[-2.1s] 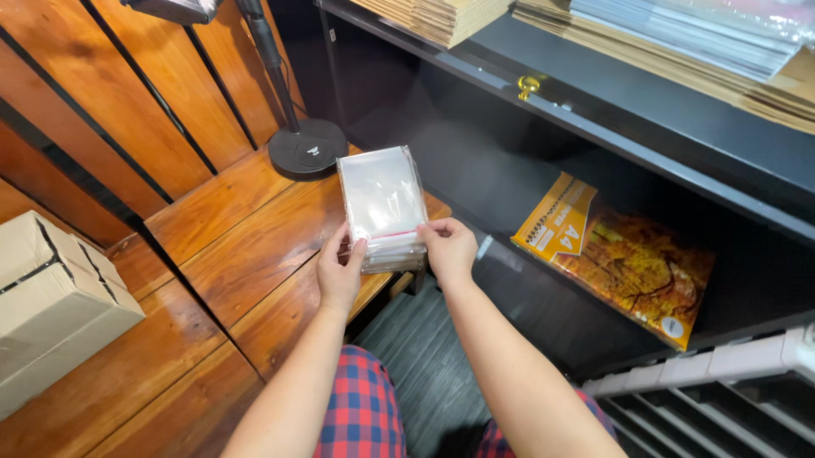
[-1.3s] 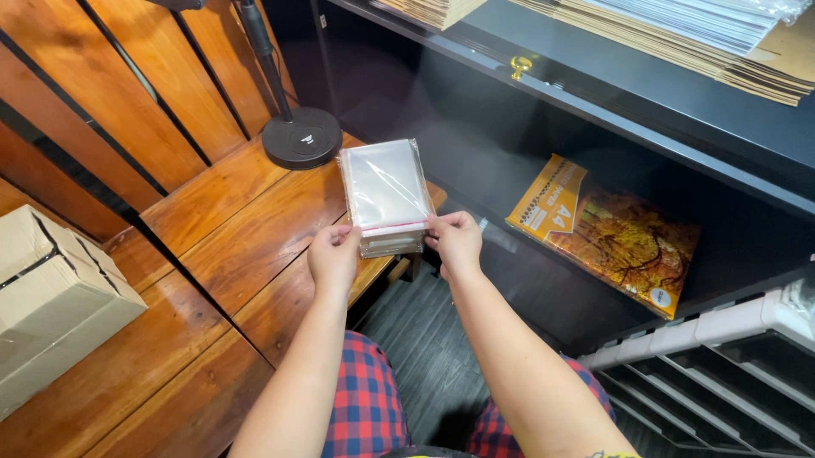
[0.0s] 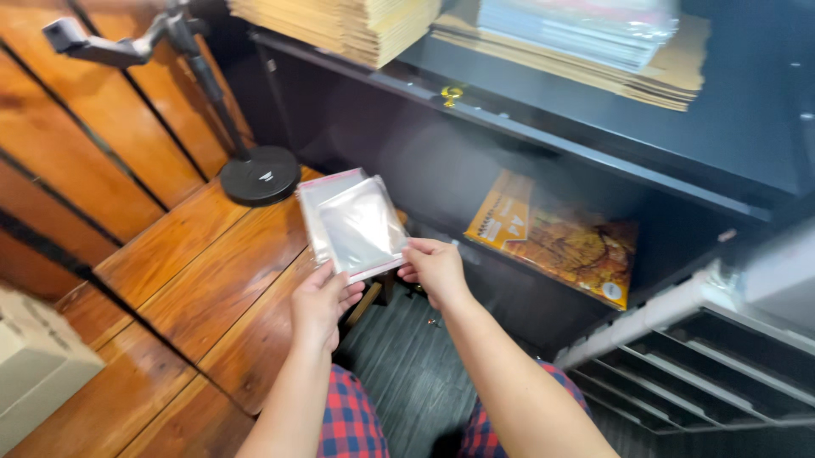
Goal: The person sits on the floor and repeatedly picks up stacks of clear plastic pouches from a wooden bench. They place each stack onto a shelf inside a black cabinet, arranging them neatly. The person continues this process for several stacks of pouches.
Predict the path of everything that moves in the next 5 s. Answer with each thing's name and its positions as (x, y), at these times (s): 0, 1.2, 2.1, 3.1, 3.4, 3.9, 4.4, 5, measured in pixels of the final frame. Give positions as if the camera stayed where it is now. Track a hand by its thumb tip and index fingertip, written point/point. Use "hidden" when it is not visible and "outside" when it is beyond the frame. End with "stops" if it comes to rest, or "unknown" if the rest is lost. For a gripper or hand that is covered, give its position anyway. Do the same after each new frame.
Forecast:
pack of clear plastic pouches: (363, 229) (722, 114) (716, 130) (727, 123) stops
labeled pack of clear pouches with pink strip: (318, 197) (318, 197) (318, 197) (318, 197) (318, 197) (318, 197) (318, 197) (339, 223)
left hand: (346, 274)/(333, 264) (701, 153)/(698, 125) (708, 161)/(704, 153) (620, 202)/(618, 196) (453, 247)/(453, 243) (298, 271)/(295, 268) (311, 260)/(308, 266) (313, 265)/(308, 269)
right hand: (402, 250)/(406, 243) (803, 194)/(810, 186) (786, 196)/(795, 188) (703, 219)/(710, 212) (551, 236)/(554, 228) (424, 259)/(425, 251) (382, 244)/(389, 244) (382, 248)/(387, 252)

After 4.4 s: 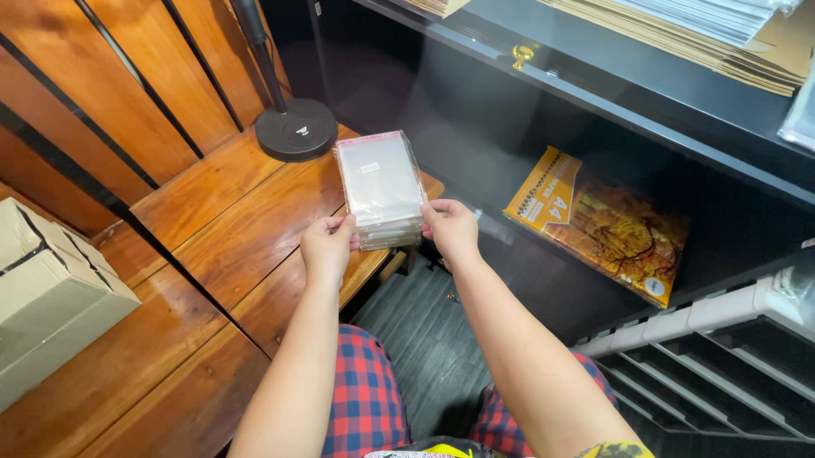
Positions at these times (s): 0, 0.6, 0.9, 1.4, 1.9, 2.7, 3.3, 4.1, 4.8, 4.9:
labeled pack of clear pouches with pink strip: (379, 178) (380, 181) (378, 184) (371, 198) (373, 199) (455, 128) outside outside outside outside
left hand: (351, 215)/(347, 221) (352, 221)/(345, 225) (350, 224)/(345, 228) (351, 236)/(339, 232) (349, 238)/(339, 227) (422, 200)/(409, 175) (772, 122)/(764, 96) outside outside outside
right hand: (426, 207)/(432, 207) (425, 210)/(429, 216) (423, 214)/(428, 219) (413, 227)/(417, 228) (411, 230)/(417, 223) (521, 196)/(527, 174) outside outside outside outside

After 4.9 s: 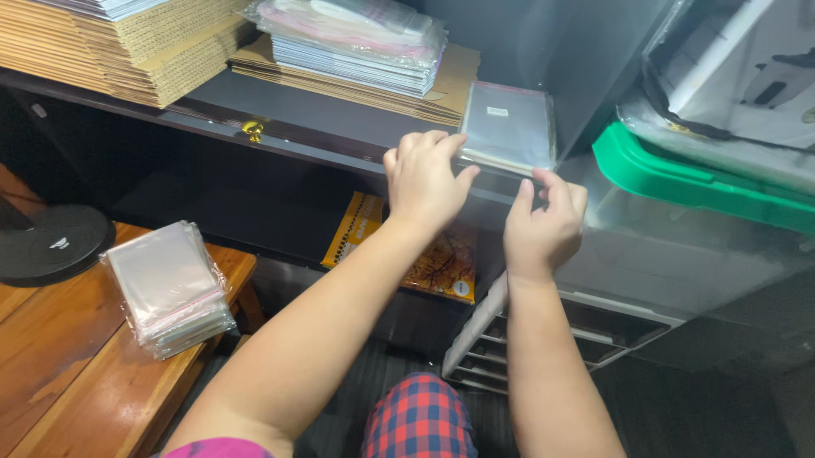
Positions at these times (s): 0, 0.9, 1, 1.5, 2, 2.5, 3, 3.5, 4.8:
labeled pack of clear pouches with pink strip: (508, 126) (445, 135) (445, 135) (445, 135) (445, 135) (445, 135) (445, 135) (445, 135) hidden
pack of clear plastic pouches: (163, 277) (163, 277) (163, 277) (163, 277) (159, 279) (154, 281) (157, 284) (140, 281) (491, 114)
left hand: (470, 171)/(462, 142) (163, 356)/(162, 348) (132, 360)/(131, 352) (111, 340)/(111, 335) (125, 332)/(127, 330) (112, 331)/(111, 332) (117, 335)/(109, 331) (98, 341)/(88, 330) (448, 150)/(441, 131)
right hand: (528, 186)/(534, 177) (286, 323)/(283, 317) (272, 328)/(269, 323) (222, 298)/(228, 290) (196, 296)/(203, 292) (180, 302)/(189, 301) (174, 312)/(191, 301) (171, 315)/(183, 296) (529, 169)/(540, 154)

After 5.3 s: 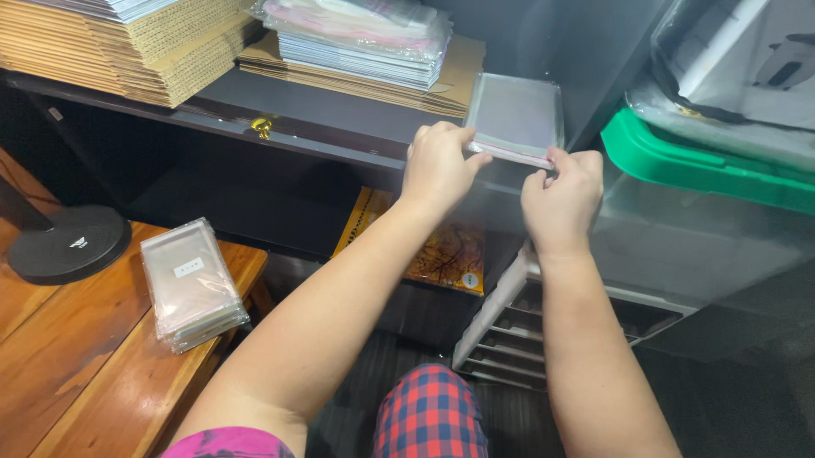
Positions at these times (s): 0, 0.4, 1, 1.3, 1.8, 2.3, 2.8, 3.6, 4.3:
narrow pack of clear pouches with white label: (191, 275) (191, 275) (191, 275) (191, 275) (191, 275) (191, 275) (184, 278) (179, 289) (168, 281)
left hand: (483, 157)/(471, 134) (482, 145)/(478, 129) (465, 170)/(458, 149) (366, 255)/(367, 246) (184, 337)/(183, 329) (127, 337)/(128, 329) (155, 328)/(150, 321) (145, 344)/(143, 340) (139, 348)/(135, 335)
right hand: (545, 170)/(551, 154) (545, 162)/(551, 150) (510, 182)/(512, 171) (406, 245)/(405, 237) (303, 308)/(300, 302) (231, 297)/(237, 289) (210, 309)/(227, 296) (201, 319)/(215, 317) (210, 319)/(216, 307)

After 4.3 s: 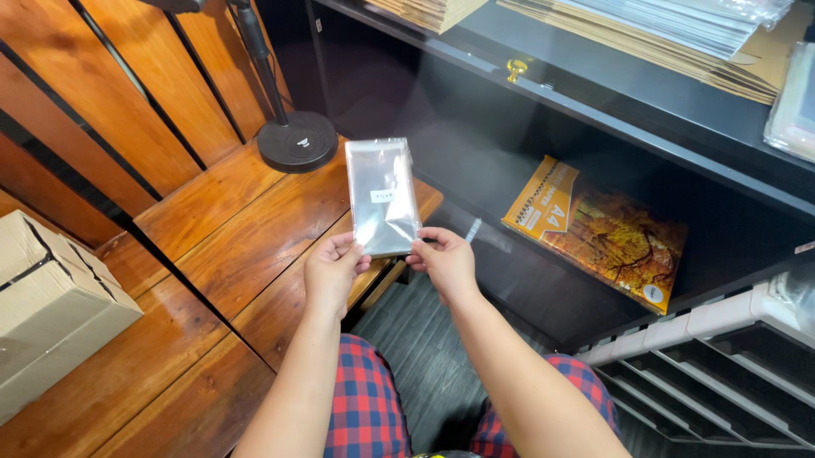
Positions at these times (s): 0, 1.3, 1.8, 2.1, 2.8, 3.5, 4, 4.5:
narrow pack of clear pouches with white label: (382, 197) outside outside outside outside (802, 101) stops
left hand: (359, 247)/(355, 235) (800, 121)/(789, 106) outside outside outside (520, 246)/(523, 242) (361, 247)/(360, 242) (345, 238)/(346, 235)
right hand: (415, 242)/(419, 233) outside outside outside outside (606, 226)/(609, 220) (466, 254)/(466, 249) (418, 234)/(422, 229)

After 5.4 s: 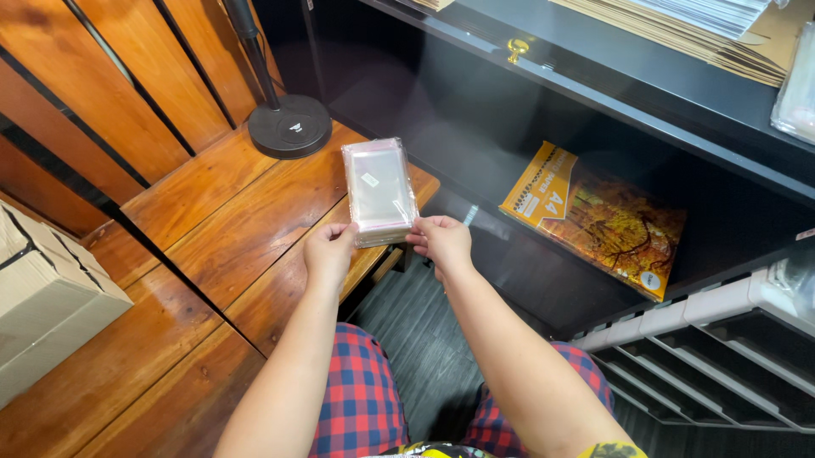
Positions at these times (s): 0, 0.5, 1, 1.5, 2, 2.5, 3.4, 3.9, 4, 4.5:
small pack of clear pouches with tilted label: (379, 188) (376, 202) (378, 198) (376, 205) (376, 207) (450, 135) outside outside outside outside
left hand: (357, 228)/(353, 230) (354, 240)/(353, 244) (355, 235)/(348, 234) (359, 241)/(349, 234) (359, 246)/(350, 233) (427, 204)/(414, 185) outside outside outside outside
right hand: (418, 220)/(418, 225) (411, 238)/(415, 238) (411, 233)/(414, 230) (404, 235)/(408, 234) (404, 240)/(409, 232) (489, 202)/(495, 187) outside outside outside outside

